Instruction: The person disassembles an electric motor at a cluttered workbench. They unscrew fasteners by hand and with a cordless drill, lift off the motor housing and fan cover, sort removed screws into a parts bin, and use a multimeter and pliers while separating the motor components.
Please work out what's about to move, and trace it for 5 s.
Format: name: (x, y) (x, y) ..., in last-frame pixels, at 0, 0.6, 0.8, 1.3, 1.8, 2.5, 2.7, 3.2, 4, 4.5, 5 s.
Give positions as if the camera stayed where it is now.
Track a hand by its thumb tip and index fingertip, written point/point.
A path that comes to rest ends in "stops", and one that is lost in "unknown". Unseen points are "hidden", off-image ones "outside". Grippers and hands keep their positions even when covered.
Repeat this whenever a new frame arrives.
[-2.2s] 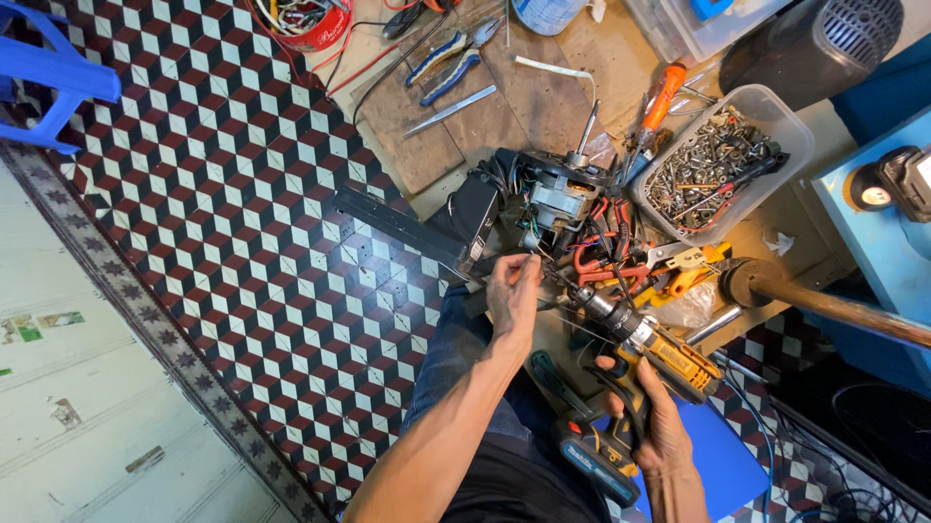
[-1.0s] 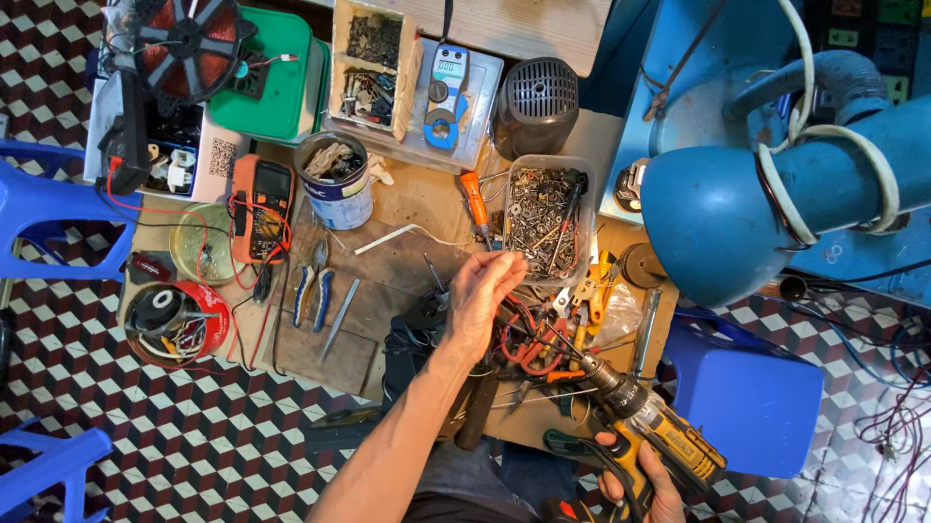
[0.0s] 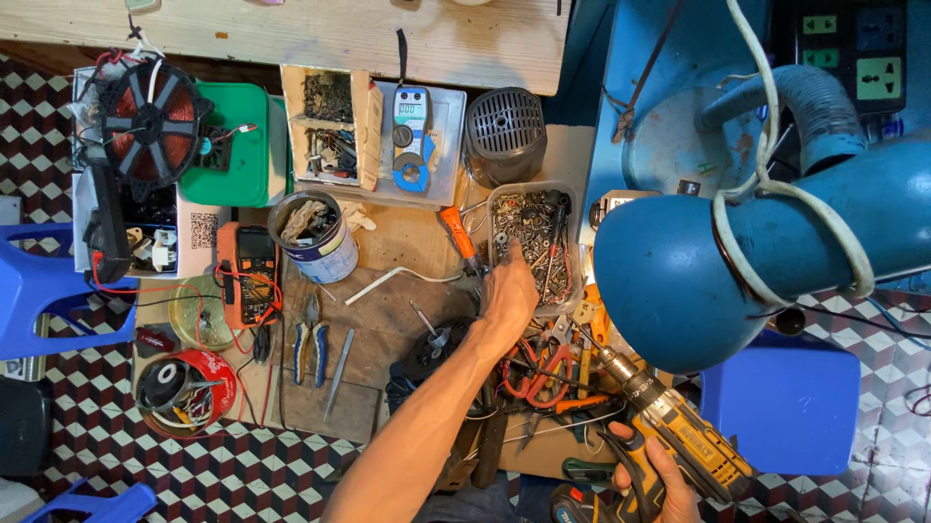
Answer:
yellow cordless drill: (675, 433) (680, 434) (685, 433) (685, 429) (675, 427) (672, 431) (667, 430) (666, 428) (680, 411) (670, 410) (667, 435)
left hand: (523, 275)/(508, 243) (533, 236)/(529, 227) (536, 241)/(548, 232) (537, 256)/(542, 233) (551, 269)/(550, 249) (557, 291)/(555, 253) (558, 295)/(559, 257) (528, 296)/(523, 290) (524, 293)/(523, 281) (503, 253)/(485, 232) (495, 272)/(481, 247)
right hand: (656, 441)/(657, 410) (655, 432)/(624, 422) (656, 425)/(624, 412) (665, 435)/(666, 407) (654, 436)/(651, 411) (652, 439)/(644, 412) (646, 442)/(641, 413) (645, 444)/(648, 414) (660, 421)/(652, 394) (646, 423)/(642, 395) (643, 447)/(636, 420)

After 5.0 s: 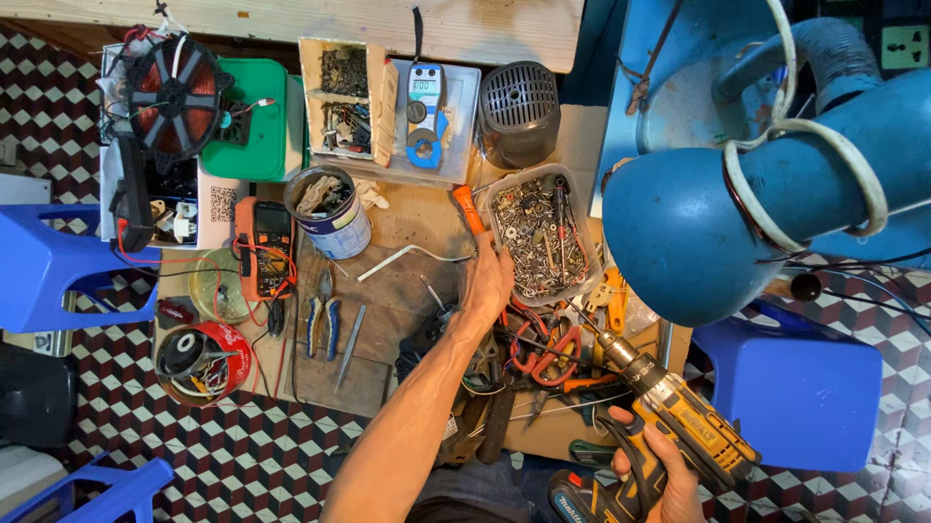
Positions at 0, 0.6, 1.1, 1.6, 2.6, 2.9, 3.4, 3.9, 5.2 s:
yellow cordless drill: (678, 415) (688, 416) (684, 442) (666, 455) (672, 459) (676, 459) (684, 431) (681, 421) (668, 450)
left hand: (507, 251)/(493, 226) (510, 219)/(515, 202) (506, 220)/(507, 225) (506, 217)/(514, 217) (532, 216)/(539, 207) (516, 232)/(517, 222) (522, 264)/(534, 260) (518, 258)/(525, 260) (539, 270)/(548, 255)
right hand: (653, 427)/(646, 402) (666, 431)/(662, 405) (655, 444)/(651, 415) (640, 456)/(640, 431) (647, 463)/(650, 437) (651, 462)/(654, 435) (653, 440)/(656, 406) (653, 434)/(646, 401) (642, 454)/(636, 430)

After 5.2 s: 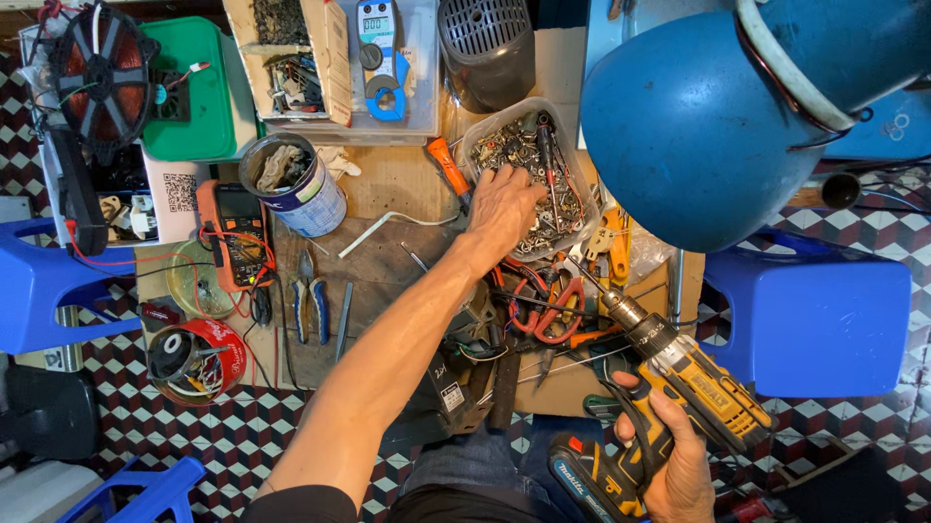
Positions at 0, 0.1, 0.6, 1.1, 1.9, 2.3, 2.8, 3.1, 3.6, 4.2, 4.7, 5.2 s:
left hand: (530, 215)/(538, 197) (517, 195)/(523, 180) (528, 237)/(524, 201) (518, 206)/(526, 190) (532, 218)/(537, 208) (535, 203)/(535, 199) (516, 204)/(532, 203) (511, 207)/(528, 203) (530, 223)/(527, 182) (525, 216)/(525, 193) (519, 220)/(525, 211) (519, 238)/(531, 233)

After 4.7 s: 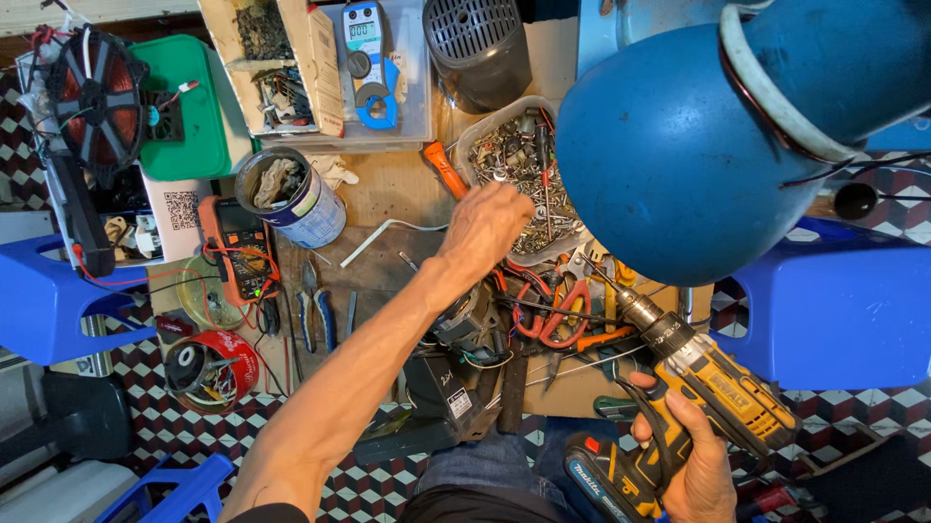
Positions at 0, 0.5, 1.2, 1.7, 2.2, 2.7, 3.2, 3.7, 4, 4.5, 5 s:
yellow cordless drill: (710, 385) (717, 392) (725, 396) (723, 369) (725, 358) (733, 371) (721, 381) (716, 387) (716, 389) (724, 400) (730, 400)
left hand: (521, 219)/(526, 210) (522, 237)/(535, 231) (533, 229)/(531, 233) (520, 218)/(536, 226) (507, 207)/(509, 207) (526, 247)/(531, 201) (525, 226)/(521, 207) (525, 233)/(526, 206) (523, 226)/(523, 208) (524, 236)/(523, 239) (526, 233)/(528, 227)
right hand: (675, 393)/(669, 367) (684, 400)/(678, 374) (689, 401)/(685, 374) (687, 385)/(681, 349) (689, 377)/(684, 338) (695, 387)/(690, 352) (684, 394)/(680, 362) (677, 399)/(671, 369) (677, 401)/(672, 370) (686, 409)/(680, 380) (692, 411)/(686, 380)

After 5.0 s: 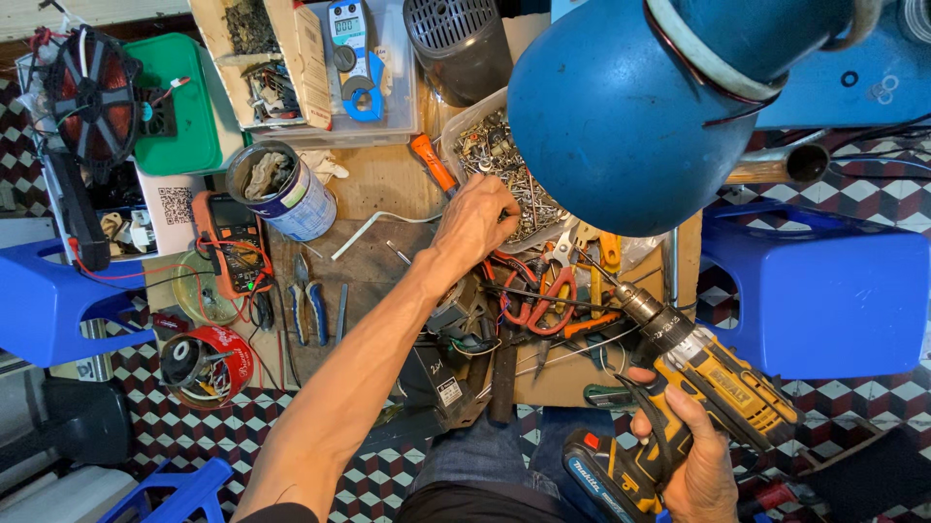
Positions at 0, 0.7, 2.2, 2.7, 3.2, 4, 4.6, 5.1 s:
yellow cordless drill: (710, 378) (706, 357) (701, 358) (672, 324) (666, 325) (654, 323) (664, 324) (674, 333)
small metal screw: hidden (502, 194) (506, 196) (526, 212) (520, 216) (527, 215) (529, 224) (538, 243)
left hand: (511, 221)/(512, 215) (485, 195)/(501, 179) (491, 186)/(515, 188) (512, 194)/(527, 199) (504, 196)/(518, 200) (509, 201)/(532, 204) (511, 211)/(524, 211) (522, 230)/(530, 229)
right hand: (673, 389)/(669, 360) (670, 375)/(671, 340) (666, 375)/(665, 339) (639, 345)/(631, 312) (636, 346)/(625, 317) (643, 343)/(632, 318) (654, 344)/(636, 322) (675, 352)/(646, 331)

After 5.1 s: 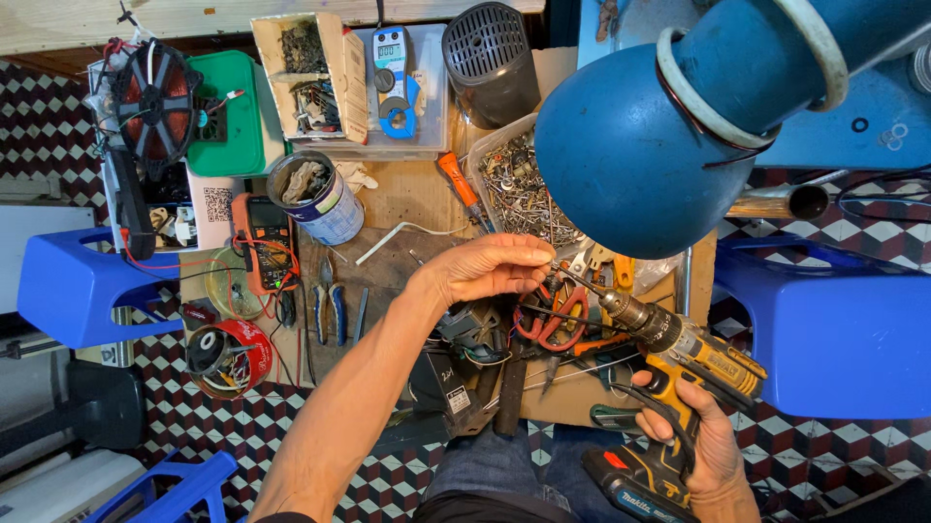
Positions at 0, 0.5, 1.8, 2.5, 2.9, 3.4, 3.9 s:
yellow cordless drill: (684, 363) (666, 354) (674, 363) (657, 360) (659, 362) (723, 376) (640, 337)
small metal screw: (554, 266) (558, 249) (561, 249) (557, 249) (559, 247) (564, 272) (501, 302)
left hand: (540, 252)/(547, 252) (540, 240)/(550, 243) (542, 242)/(559, 235) (536, 224)/(547, 235) (537, 225)/(555, 234) (539, 277)/(551, 273) (494, 310)/(498, 298)
right hand: (684, 381)/(657, 359) (667, 371)/(633, 345) (643, 376)/(624, 359) (620, 373)/(613, 353) (620, 373)/(615, 353) (677, 403)/(651, 386) (627, 366)/(612, 348)

